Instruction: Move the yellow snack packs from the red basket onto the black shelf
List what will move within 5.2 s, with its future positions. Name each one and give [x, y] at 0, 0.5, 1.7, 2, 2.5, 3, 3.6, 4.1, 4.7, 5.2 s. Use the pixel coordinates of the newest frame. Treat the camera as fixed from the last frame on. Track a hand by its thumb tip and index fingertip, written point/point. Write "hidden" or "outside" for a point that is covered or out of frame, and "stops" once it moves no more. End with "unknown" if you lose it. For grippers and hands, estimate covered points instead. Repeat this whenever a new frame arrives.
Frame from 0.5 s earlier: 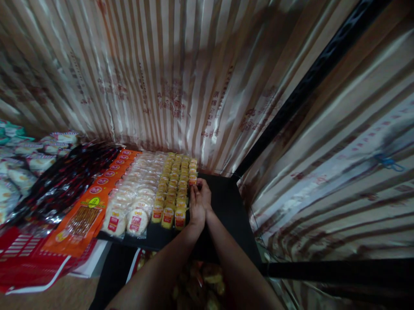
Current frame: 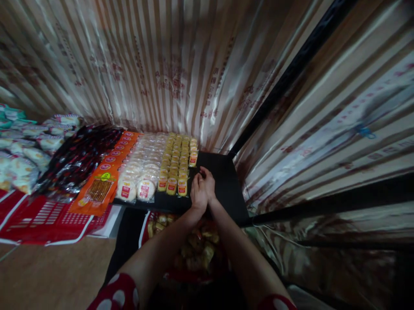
yellow snack pack with red label: hidden hidden hidden [196, 215] [204, 206] [209, 193] [204, 184] [196, 164] stops
left hand: [200, 181]/[199, 175] [200, 241]/[205, 227] [188, 239]/[190, 235] [189, 219]/[190, 217] [201, 207]/[204, 212] [207, 197]/[202, 195] [203, 190]/[203, 178] [204, 180]/[202, 170] [201, 174]/[198, 167] [203, 187]/[203, 178]
right hand: [200, 176]/[199, 169] [204, 227]/[196, 222] [201, 240]/[197, 221] [202, 222]/[203, 209] [210, 208]/[208, 201] [214, 193]/[215, 189] [209, 188]/[206, 182] [198, 169]/[197, 166] [196, 167]/[196, 161] [202, 181]/[202, 173]

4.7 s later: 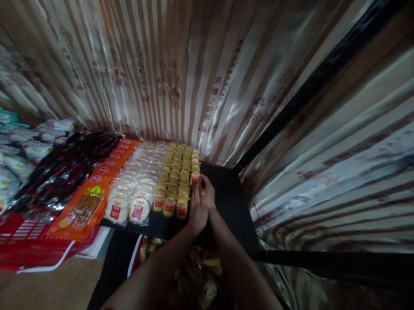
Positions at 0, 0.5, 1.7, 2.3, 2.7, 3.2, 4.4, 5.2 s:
yellow snack pack with red label: hidden hidden hidden hidden [188, 262] [189, 258] [195, 182] [194, 182]
left hand: [202, 193]/[200, 183] [205, 210]/[205, 198] unknown
right hand: [198, 183]/[197, 176] [204, 201]/[203, 190] [177, 261]/[170, 248] [187, 269]/[184, 259] [199, 264]/[197, 245] [195, 269]/[189, 247] [196, 186]/[197, 180] [197, 189]/[195, 181]

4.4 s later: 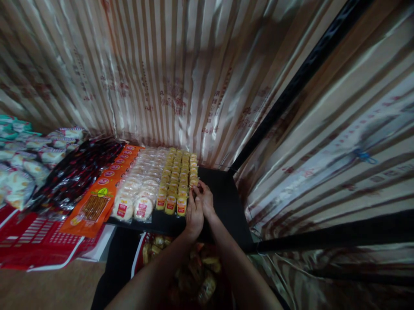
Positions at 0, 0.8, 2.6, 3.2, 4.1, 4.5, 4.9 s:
yellow snack pack with red label: hidden hidden hidden [202, 251] [201, 232] [202, 227] [199, 203]
right hand: [195, 187]/[196, 182] [196, 190]/[194, 183] [203, 280]/[199, 267] [205, 250]/[203, 237] [206, 238]/[205, 225] [207, 235]/[207, 217] [200, 211]/[199, 205]

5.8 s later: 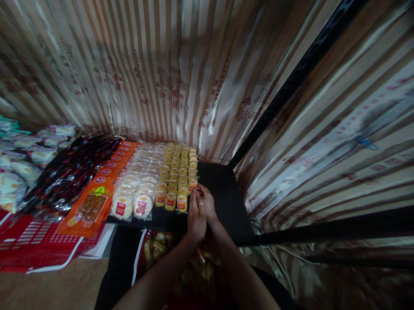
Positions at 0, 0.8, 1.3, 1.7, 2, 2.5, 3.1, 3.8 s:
left hand: [201, 203]/[197, 193] [200, 203]/[198, 194] [202, 202]/[196, 193] [200, 200]/[194, 193] [200, 200]/[194, 193] [200, 201]/[195, 191] [208, 257]/[215, 251] [187, 267]/[190, 250]
right hand: [196, 191]/[195, 185] [203, 170]/[193, 165] [207, 165]/[196, 160] unknown

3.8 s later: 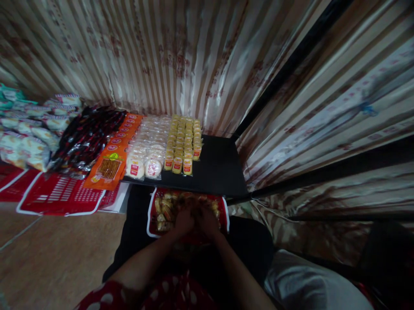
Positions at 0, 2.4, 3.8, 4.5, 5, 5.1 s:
left hand: [191, 215]/[193, 205] [205, 173]/[199, 163] [202, 172]/[202, 165] unknown
right hand: [196, 212]/[196, 204] [199, 158]/[203, 149] [213, 158]/[208, 155] [200, 205]/[198, 203] [200, 205]/[199, 200] [199, 203]/[200, 198]

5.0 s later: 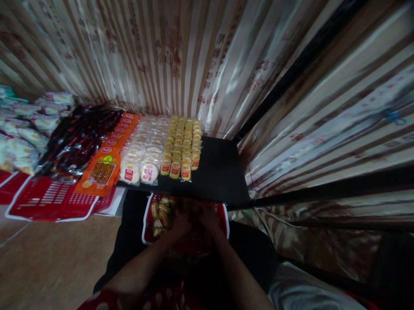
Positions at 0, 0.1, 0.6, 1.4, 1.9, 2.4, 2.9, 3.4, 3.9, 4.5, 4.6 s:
yellow snack pack with red label: hidden hidden [201, 208] [203, 188] [201, 170] [197, 166] stops
left hand: [190, 219]/[192, 213] [190, 219]/[192, 211] [200, 227]/[198, 209] [199, 203]/[195, 192] [199, 200]/[204, 189] [196, 190]/[199, 181] [195, 189]/[199, 180] [188, 191]/[192, 181] [186, 186]/[191, 178] stops
right hand: [198, 211]/[198, 205] [198, 209]/[199, 204] [199, 210]/[201, 206] [204, 197]/[205, 189] [202, 175]/[203, 168] [199, 171]/[199, 165] [199, 170]/[201, 168] [198, 171]/[198, 170] stops

